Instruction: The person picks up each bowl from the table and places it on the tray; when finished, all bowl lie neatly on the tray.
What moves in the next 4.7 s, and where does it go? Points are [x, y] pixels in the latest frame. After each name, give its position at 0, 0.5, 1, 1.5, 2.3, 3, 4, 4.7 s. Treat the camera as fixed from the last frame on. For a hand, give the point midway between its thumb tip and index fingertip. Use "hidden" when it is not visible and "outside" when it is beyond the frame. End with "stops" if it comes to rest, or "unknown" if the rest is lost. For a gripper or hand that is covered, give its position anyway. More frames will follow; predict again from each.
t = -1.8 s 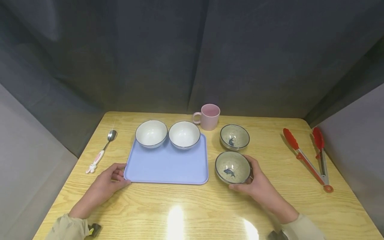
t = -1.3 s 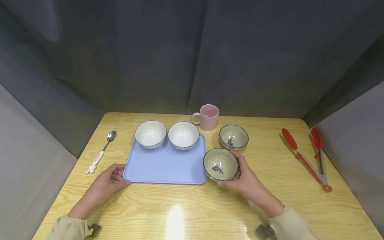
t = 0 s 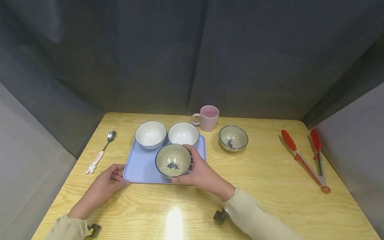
beige bowl with blue fish pattern: [173, 161] [161, 160] [152, 163] [148, 163] stops
right hand: [183, 160] [172, 159] [163, 162] [159, 163] [158, 163] [160, 162] [171, 167] [187, 168]

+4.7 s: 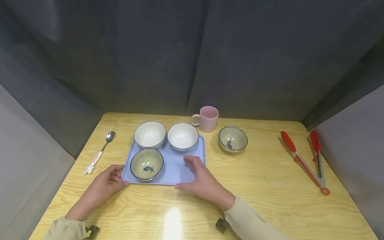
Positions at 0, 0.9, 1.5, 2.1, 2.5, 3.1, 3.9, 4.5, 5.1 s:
right hand: [186, 169] [208, 157] [225, 148] [238, 139] [243, 137] [244, 139] [242, 141] stops

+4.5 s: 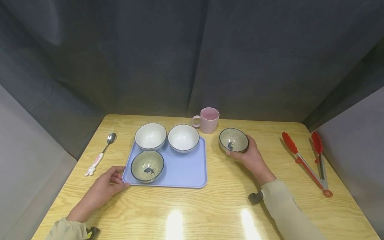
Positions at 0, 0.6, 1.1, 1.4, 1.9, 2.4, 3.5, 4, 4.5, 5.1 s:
beige bowl with blue fish pattern: [234, 141] [234, 143] [232, 144] [231, 145] [224, 148] [215, 152] [188, 167] [183, 168] stops

